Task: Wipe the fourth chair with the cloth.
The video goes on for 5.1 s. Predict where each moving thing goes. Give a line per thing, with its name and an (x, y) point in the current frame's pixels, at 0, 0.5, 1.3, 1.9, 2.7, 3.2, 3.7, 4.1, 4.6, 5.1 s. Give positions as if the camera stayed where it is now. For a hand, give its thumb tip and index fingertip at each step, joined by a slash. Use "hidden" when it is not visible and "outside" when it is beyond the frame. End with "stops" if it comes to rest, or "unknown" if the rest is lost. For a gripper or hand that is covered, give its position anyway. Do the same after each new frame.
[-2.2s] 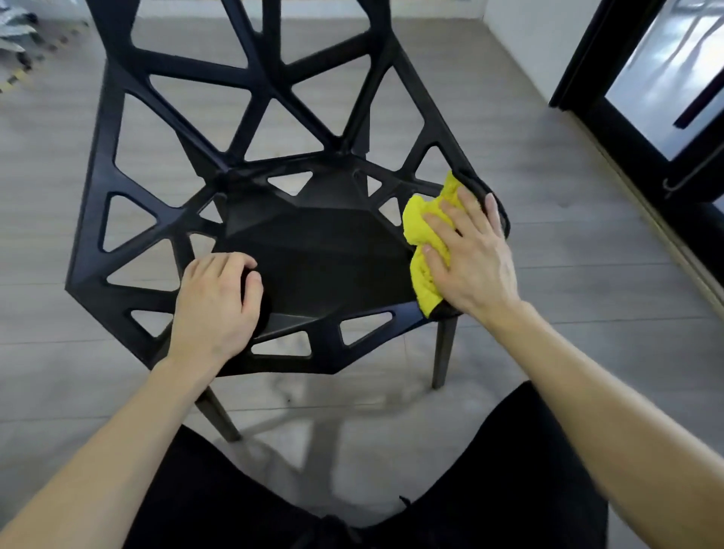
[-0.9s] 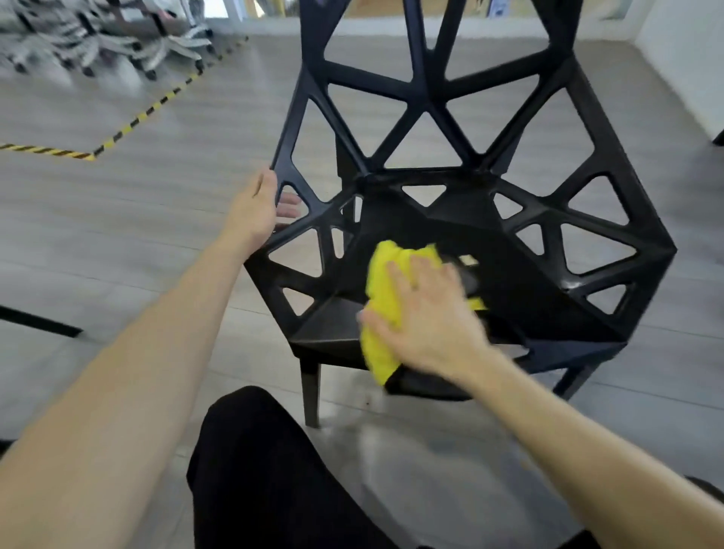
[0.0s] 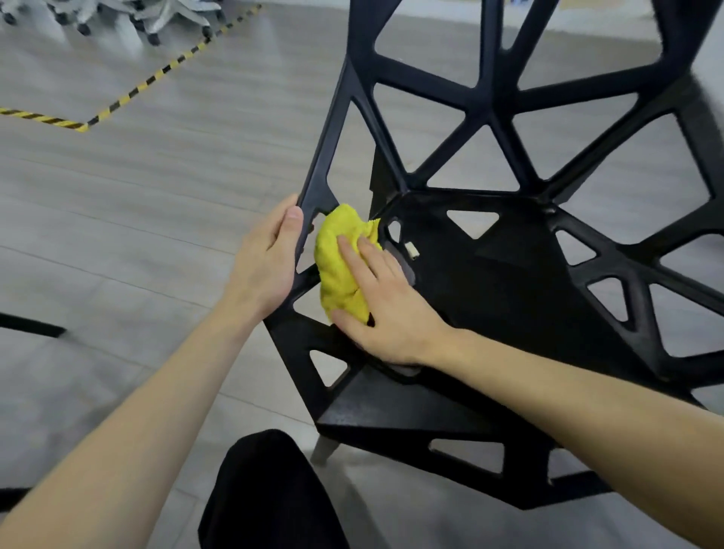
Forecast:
yellow cleaning cloth: (348, 269) (384, 44) (327, 132) (392, 170) (376, 241) (295, 244) (324, 261) (341, 254) (386, 243) (322, 358)
left hand: (295, 198)/(306, 195) (268, 210)/(302, 242) (264, 212)/(296, 257) (270, 211)/(295, 260) (253, 284)/(302, 294) (264, 309)/(290, 300) (266, 323)/(291, 293) (249, 307)/(292, 298) (241, 306)/(285, 302) (218, 302)/(275, 291)
right hand: (332, 309)/(348, 238) (369, 56)/(394, 19) (325, 166)/(317, 120) (407, 176)/(385, 162) (384, 242)/(364, 228) (311, 291)/(275, 259) (348, 280)/(310, 270) (362, 264)/(328, 239) (416, 267)/(379, 245) (364, 380)/(309, 378)

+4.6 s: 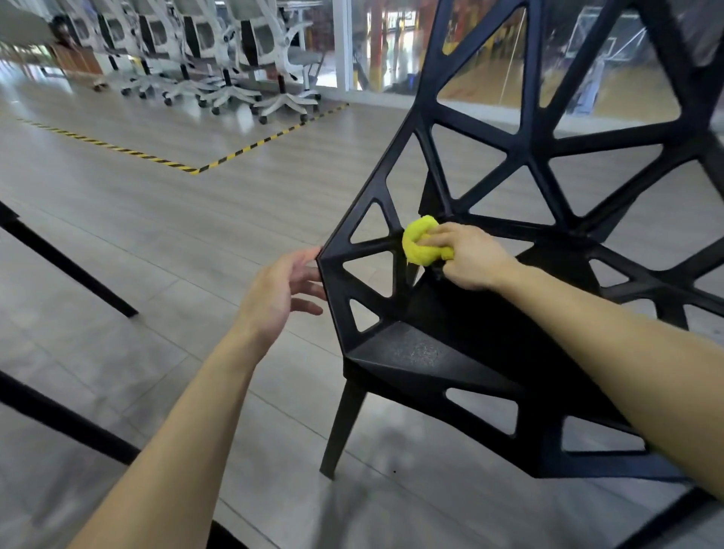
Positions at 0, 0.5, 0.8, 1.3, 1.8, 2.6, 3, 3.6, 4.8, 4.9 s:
yellow cleaning cloth: (425, 243) (358, 300) (335, 299) (385, 346) (395, 299) (466, 263) (469, 247) (513, 183) (506, 230) (504, 222)
left hand: (303, 250)/(336, 254) (285, 249)/(329, 254) (279, 246)/(327, 259) (285, 242)/(325, 255) (306, 248)/(326, 255) (464, 231)/(454, 222) (482, 202)/(462, 207) (460, 127)/(421, 140) (453, 167)/(421, 178) (467, 166)/(436, 174)
right hand: (449, 266)/(419, 246) (391, 321)/(344, 320) (378, 337)/(329, 335) (433, 344)/(377, 354) (428, 318)/(378, 299) (476, 262)/(493, 237) (468, 253)/(481, 249) (582, 168)/(590, 165) (578, 171)/(603, 191) (570, 172)/(581, 182)

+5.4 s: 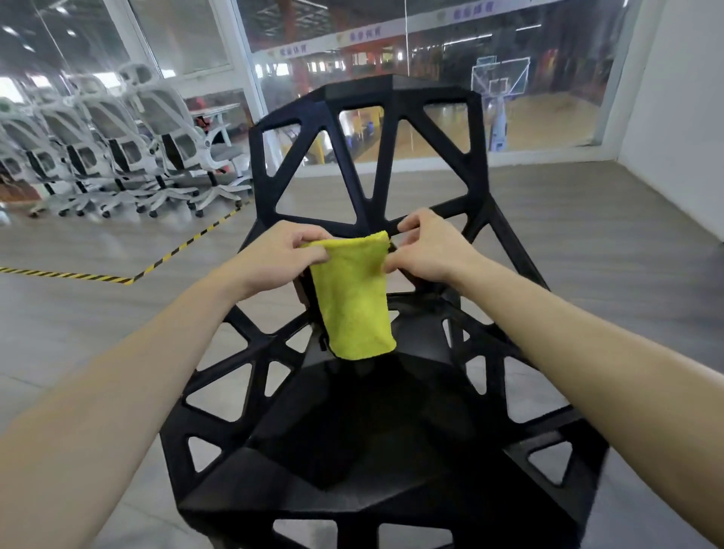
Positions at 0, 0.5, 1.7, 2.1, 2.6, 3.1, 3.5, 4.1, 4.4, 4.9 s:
yellow cleaning cloth: (353, 294) (348, 312) (330, 225) (390, 245) (327, 314) (387, 320) (420, 305) (352, 346) (376, 251) (503, 95)
black geometric cut-out chair: (390, 357) (390, 357) (390, 357) (390, 357) (390, 357) (390, 357) (352, 328) (354, 317) (335, 270) (356, 201)
left hand: (327, 256)/(341, 260) (321, 268)/(318, 280) (256, 224)/(267, 208) (264, 239)/(268, 212) (257, 239)/(269, 210) (242, 304)/(229, 299) (240, 281)/(228, 281) (243, 268)/(231, 259) (227, 256)/(223, 266) (340, 180)/(331, 206)
right hand: (381, 269)/(401, 237) (347, 291)/(346, 291) (340, 251)/(319, 213) (412, 262)/(395, 236) (341, 345)/(322, 327) (393, 337)/(388, 326) (434, 331)/(428, 324) (350, 339)/(340, 342) (383, 238)/(374, 248) (530, 66)/(501, 106)

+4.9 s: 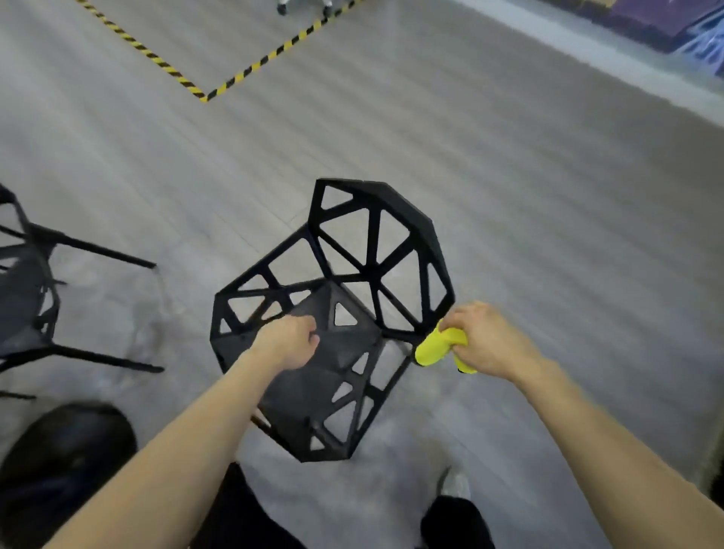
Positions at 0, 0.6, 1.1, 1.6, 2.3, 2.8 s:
yellow cleaning cloth: (442, 345) (465, 244) (406, 194) (371, 254) (186, 366) outside
black geometric cut-out chair: (339, 323) (339, 323) (337, 299) (323, 349) (81, 482) outside
left hand: (314, 333)/(309, 331) (402, 308)/(401, 314) (445, 271)/(434, 282) (426, 383)/(422, 379) outside outside
right hand: (466, 348)/(445, 340) (490, 232)/(447, 222) (412, 180)/(364, 180) (371, 245)/(362, 257) (180, 354)/(142, 375) outside

